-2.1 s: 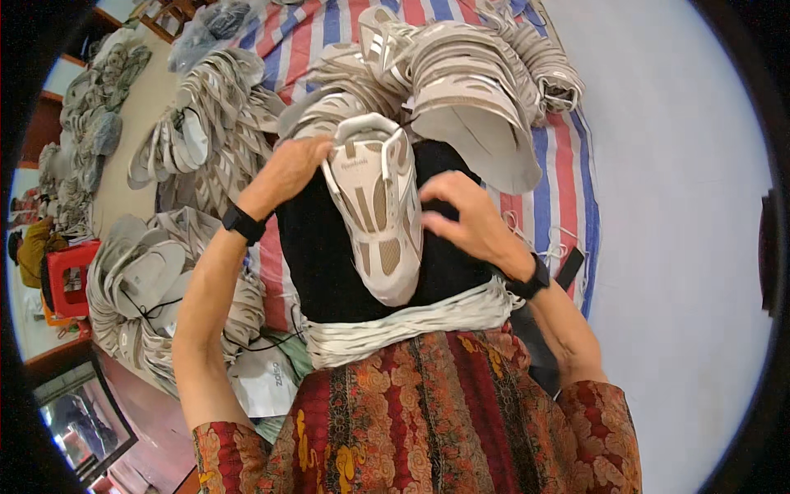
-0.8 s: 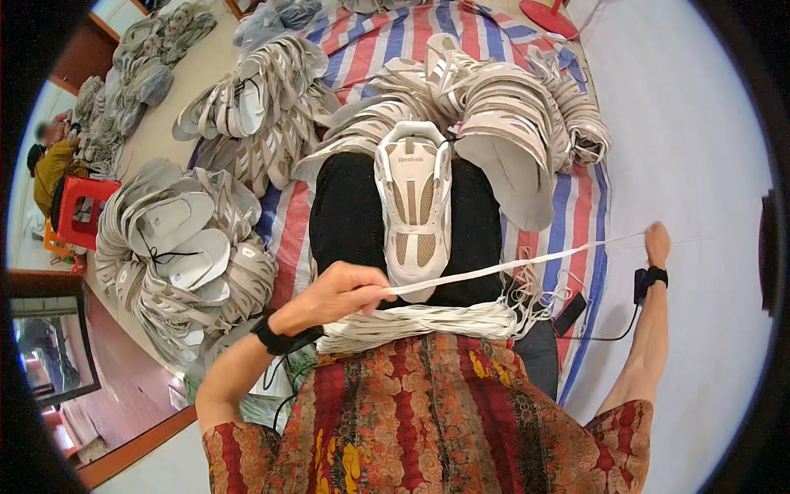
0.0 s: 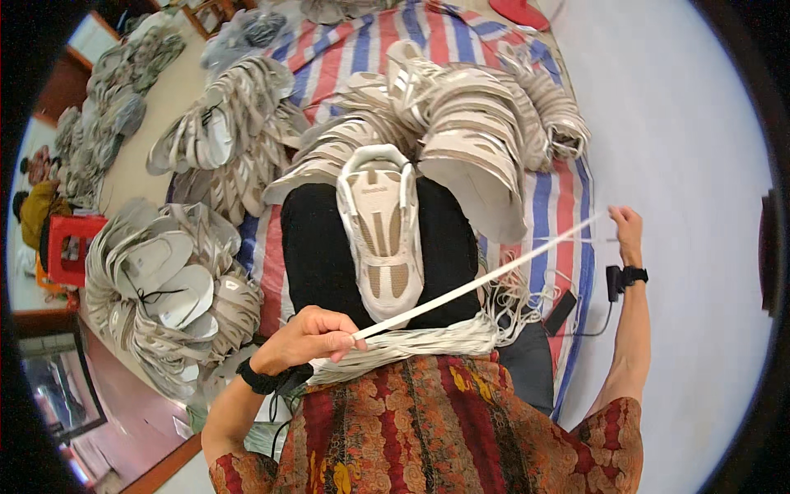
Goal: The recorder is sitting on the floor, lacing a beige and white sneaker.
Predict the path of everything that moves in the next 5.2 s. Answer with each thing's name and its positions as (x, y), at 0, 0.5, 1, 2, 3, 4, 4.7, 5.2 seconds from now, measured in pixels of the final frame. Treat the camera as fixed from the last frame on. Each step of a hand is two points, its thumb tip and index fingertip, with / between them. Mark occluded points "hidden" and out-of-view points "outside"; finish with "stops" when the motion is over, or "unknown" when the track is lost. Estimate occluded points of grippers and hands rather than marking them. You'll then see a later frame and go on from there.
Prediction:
white flat shoelace: (481, 280) (410, 288) (407, 290) (443, 208) (408, 273) (401, 260) stops
left hand: (354, 340)/(363, 349) (429, 292)/(424, 292) (381, 304)/(375, 303) (390, 180)/(377, 168) (340, 181)/(338, 183) (389, 257)/(377, 264) stops
right hand: (610, 207)/(609, 215) (396, 290)/(392, 252) (441, 279)/(442, 260) (435, 189)/(428, 191) (418, 275)/(422, 272) (412, 255)/(418, 253) (406, 258)/(409, 258) (404, 259)/(407, 257)

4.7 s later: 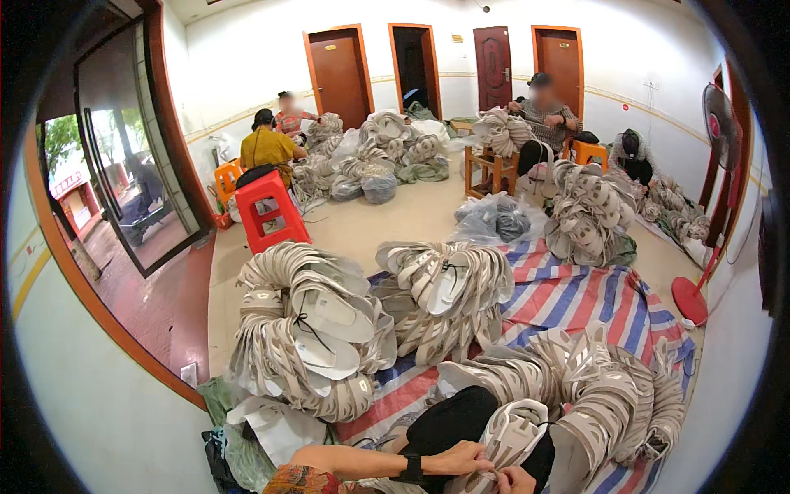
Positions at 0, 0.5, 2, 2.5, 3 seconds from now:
white flat shoelace: (494, 471) (492, 469) (511, 473) (470, 454) (443, 444)
left hand: (491, 463)/(474, 460) (489, 462)/(478, 459) (495, 476)/(496, 470) (433, 435)/(432, 433) (333, 360)/(330, 358)

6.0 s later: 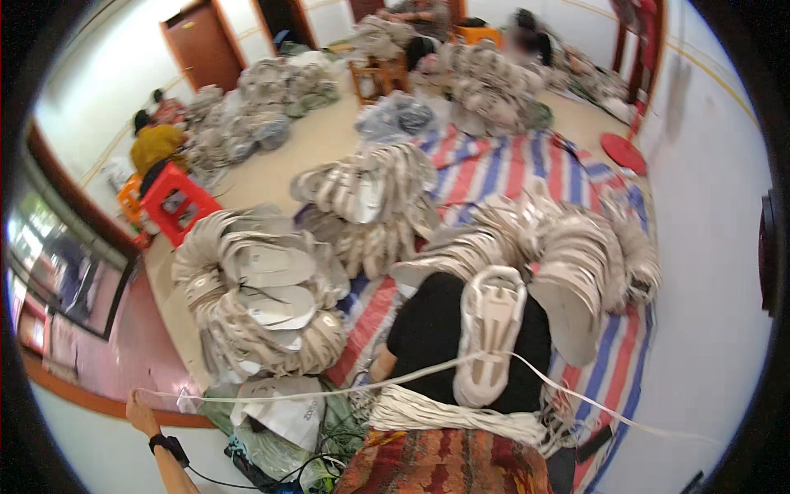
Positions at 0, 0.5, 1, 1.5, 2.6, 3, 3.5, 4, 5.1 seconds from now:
white flat shoelace: (491, 354) (492, 348) (482, 348) (489, 348) (495, 357) (496, 359) (494, 349) (505, 359) (472, 360)
left hand: (136, 395)/(134, 390) (359, 274)/(353, 254) (488, 313)/(492, 317) (508, 330)/(502, 336) (501, 342)/(497, 341) (502, 341)/(498, 341) (498, 328)/(500, 326) (502, 349)/(499, 345) (468, 354)/(467, 358)

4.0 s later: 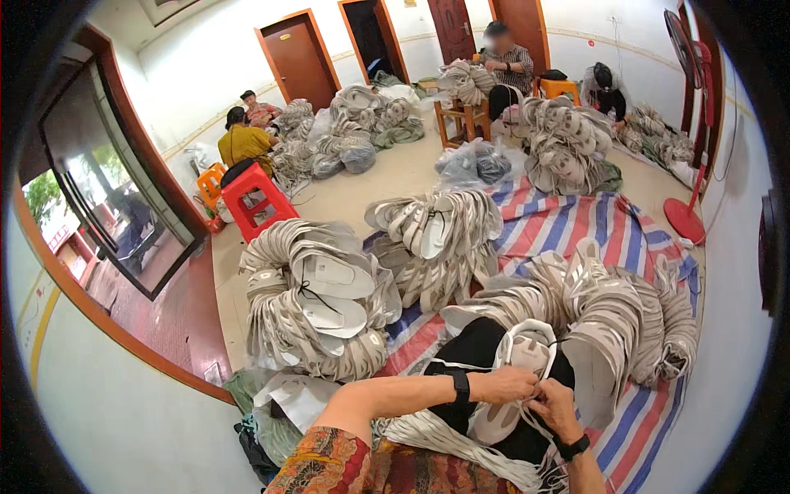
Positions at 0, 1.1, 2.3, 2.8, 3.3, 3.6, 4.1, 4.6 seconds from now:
white flat shoelace: (523, 408) (492, 402) (492, 404) (494, 401) (489, 402) (487, 403) (486, 401) (489, 394)
left hand: (524, 398)/(522, 394) (490, 396)/(489, 399) (497, 396)/(494, 404) (497, 395)/(491, 401) (491, 395)/(505, 375) (492, 396)/(498, 382) (489, 394)/(491, 381) (488, 389)/(492, 378)
right hand: (527, 403)/(538, 394) (510, 381)/(513, 385) (511, 389)/(508, 382) (509, 397)/(496, 388) (510, 392)/(511, 387) (509, 392)/(508, 388) (504, 387)/(506, 384) (504, 379)/(506, 378)

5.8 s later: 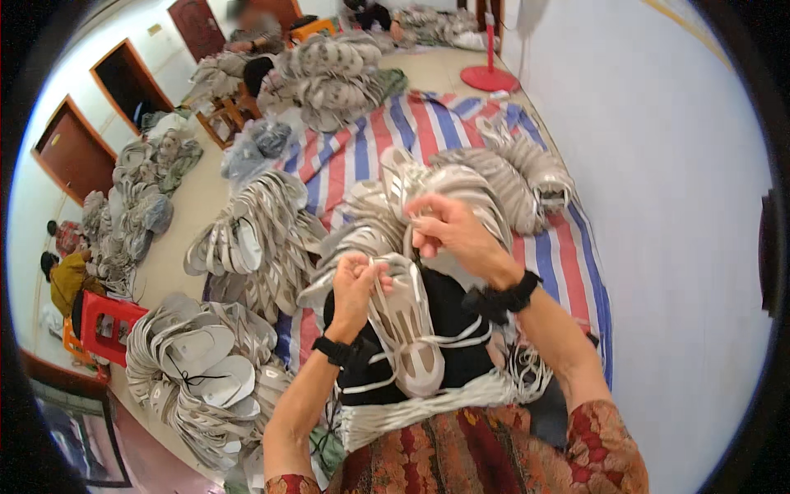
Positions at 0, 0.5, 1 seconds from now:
white flat shoelace: (416, 342) (408, 343) (393, 343)
left hand: (375, 264)/(369, 260) (347, 244)/(348, 230) (333, 249)/(337, 242)
right hand: (420, 225)/(406, 213) (383, 224)/(378, 221) (345, 254)/(338, 257)

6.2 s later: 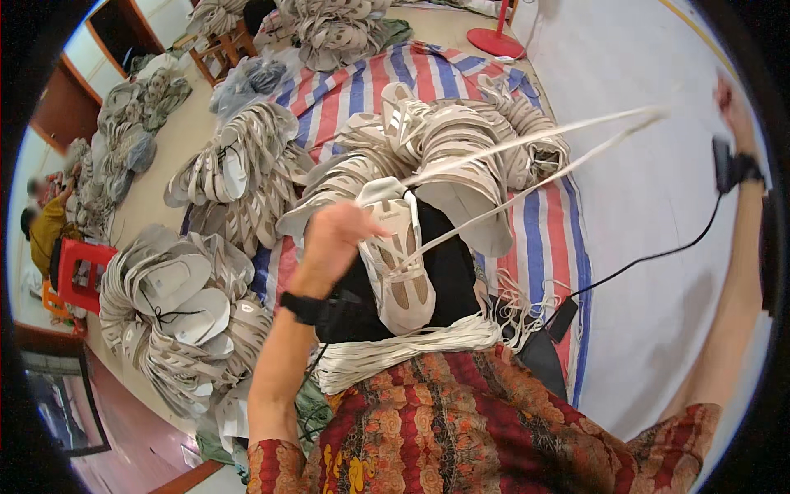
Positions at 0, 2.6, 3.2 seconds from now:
beige and white sneaker upper: (397, 257) (397, 257) (382, 261)
white flat shoelace: (426, 248) (386, 273) (395, 279)
left hand: (331, 215)/(335, 239) (135, 396)/(128, 387) (383, 243)/(388, 246)
right hand: (695, 85)/(689, 85) (600, 245)/(587, 232) (411, 261)/(409, 264)

